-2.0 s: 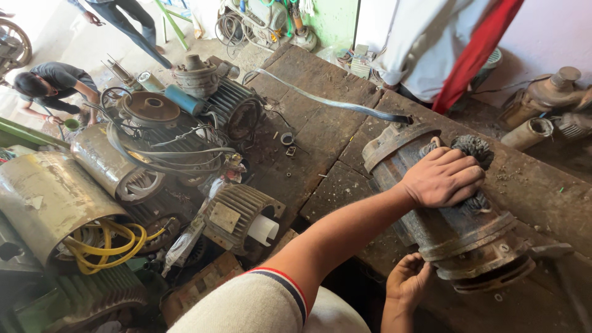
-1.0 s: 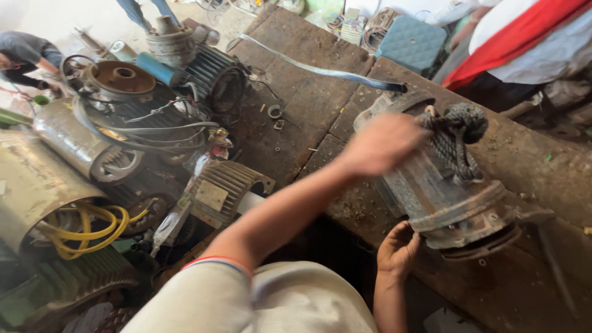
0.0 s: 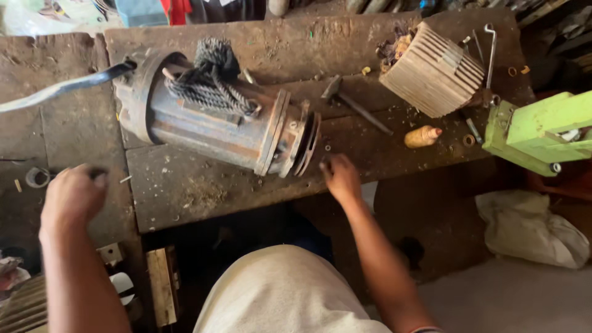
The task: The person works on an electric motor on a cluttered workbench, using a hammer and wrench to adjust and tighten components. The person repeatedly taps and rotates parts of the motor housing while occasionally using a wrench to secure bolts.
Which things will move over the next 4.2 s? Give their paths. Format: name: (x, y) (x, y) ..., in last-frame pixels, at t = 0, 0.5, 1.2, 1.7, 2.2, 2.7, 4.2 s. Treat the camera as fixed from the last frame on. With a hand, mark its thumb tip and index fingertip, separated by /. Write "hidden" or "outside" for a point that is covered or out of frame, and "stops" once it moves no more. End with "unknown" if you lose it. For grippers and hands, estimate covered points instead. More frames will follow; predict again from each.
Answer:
rusty cylindrical pump motor with rope and cable: (217, 116) (251, 108) (236, 115) (259, 126) (249, 132) (241, 137) (247, 141)
left hand: (116, 169)/(116, 166) (317, 101)/(298, 98) (319, 128)/(310, 120) (344, 187)/(337, 177) (286, 162)/(282, 169) (280, 163)/(278, 169) (288, 164)/(282, 170)
right hand: (318, 165)/(323, 159) (329, 155)/(333, 144) (352, 136)/(352, 132) (310, 152)/(306, 150) (290, 175)/(283, 179) (287, 181)/(281, 185) (286, 174)/(277, 176)

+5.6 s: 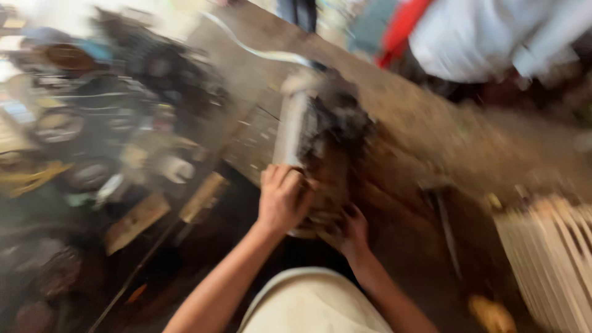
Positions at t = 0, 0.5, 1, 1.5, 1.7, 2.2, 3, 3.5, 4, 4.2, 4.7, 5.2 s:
rusty cylindrical pump motor with rope and cable: (316, 153) (319, 137) (325, 139) (325, 139) (319, 141) (316, 143) (305, 144) stops
left hand: (313, 185)/(305, 180) (366, 201)/(366, 193) (373, 199)/(364, 196) (361, 182)/(350, 177) (353, 181)/(344, 177) (353, 182)/(344, 179) (347, 181)/(336, 181) stops
right hand: (338, 206)/(339, 199) (359, 203)/(360, 192) (369, 207)/(372, 192) (360, 203)/(360, 196) (336, 209)/(334, 206) (328, 205)/(321, 203) (326, 203)/(319, 204) (331, 199)/(323, 200) (328, 204)/(321, 202) stops

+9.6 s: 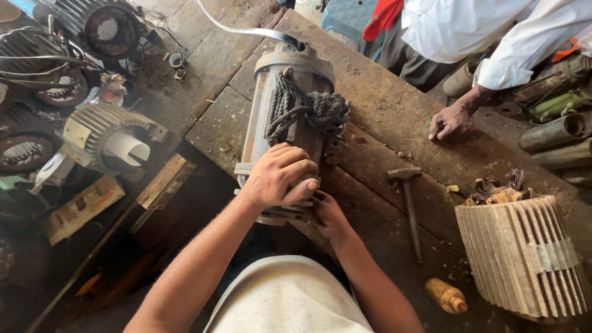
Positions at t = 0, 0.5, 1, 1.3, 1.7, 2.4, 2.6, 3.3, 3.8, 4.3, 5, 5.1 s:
rusty cylindrical pump motor with rope and cable: (287, 131) (289, 130) (290, 131) (290, 130) (290, 129) (294, 133) (298, 130) (293, 133) (287, 132) (266, 125) (286, 109) (284, 115)
left hand: (316, 183)/(313, 173) (318, 185)/(315, 174) (320, 186)/(315, 174) (320, 186)/(316, 174) (320, 185)/(316, 173) (243, 176)/(240, 167) (242, 188)/(248, 176) (243, 187)/(254, 177) (242, 191)/(245, 167) (229, 205)/(245, 192) (325, 183)/(325, 152) (301, 185)/(300, 162)
right hand: (307, 192)/(301, 192) (308, 191)/(302, 190) (310, 192)/(304, 190) (310, 192)/(303, 191) (309, 193)/(302, 189) (321, 195)/(320, 187) (338, 192)/(335, 184) (323, 189)/(310, 189) (313, 189)/(314, 172) (294, 175)/(288, 160) (379, 108)/(374, 103) (394, 127)/(392, 117)

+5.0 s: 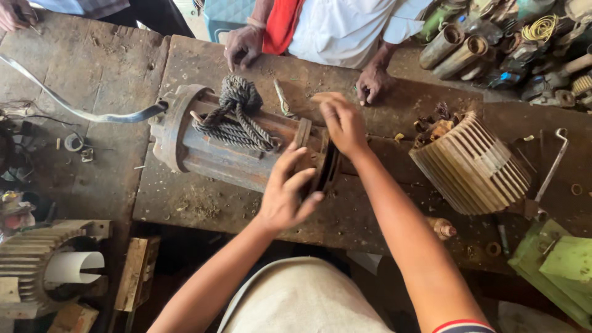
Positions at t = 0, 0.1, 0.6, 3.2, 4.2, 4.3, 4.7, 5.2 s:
rusty cylindrical pump motor with rope and cable: (242, 139) (243, 144) (243, 144) (285, 215) (281, 165) (285, 163) (298, 163) (308, 161)
long steel wrench: hidden hidden hidden outside (410, 153) (410, 166) (397, 96) (453, 139)
left hand: (321, 194)/(310, 169) (299, 206)/(291, 187) (188, 249)/(168, 235) (385, 214)/(386, 201) (355, 149)/(355, 135) (363, 147)/(364, 132) (381, 146)/(382, 122) (409, 126)/(398, 129)
right hand: (329, 103)/(321, 98) (349, 114)/(340, 104) (338, 171)/(332, 150) outside (406, 145)/(404, 145) (406, 158)/(405, 160) (394, 81)/(381, 84) (434, 147)/(447, 132)

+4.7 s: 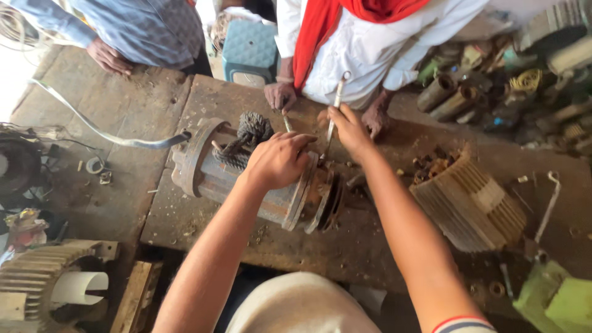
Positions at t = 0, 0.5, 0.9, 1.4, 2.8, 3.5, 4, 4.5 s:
long steel wrench: (334, 116) (362, 146) (383, 147) (356, 163) (338, 132) (342, 163) (354, 127) (361, 139)
left hand: (308, 154)/(313, 135) (318, 133)/(317, 138) (329, 140)/(326, 141) (316, 146)/(306, 153) (314, 150)/(302, 157) (313, 150)/(301, 156) (313, 149)/(301, 155) (310, 144)/(301, 152)
right hand: (328, 103)/(321, 107) (348, 153)/(355, 140) (368, 150)/(357, 143) (339, 157)/(340, 158) (332, 132)/(336, 136) (331, 155)/(335, 156) (343, 133)/(347, 133) (349, 134)/(350, 142)

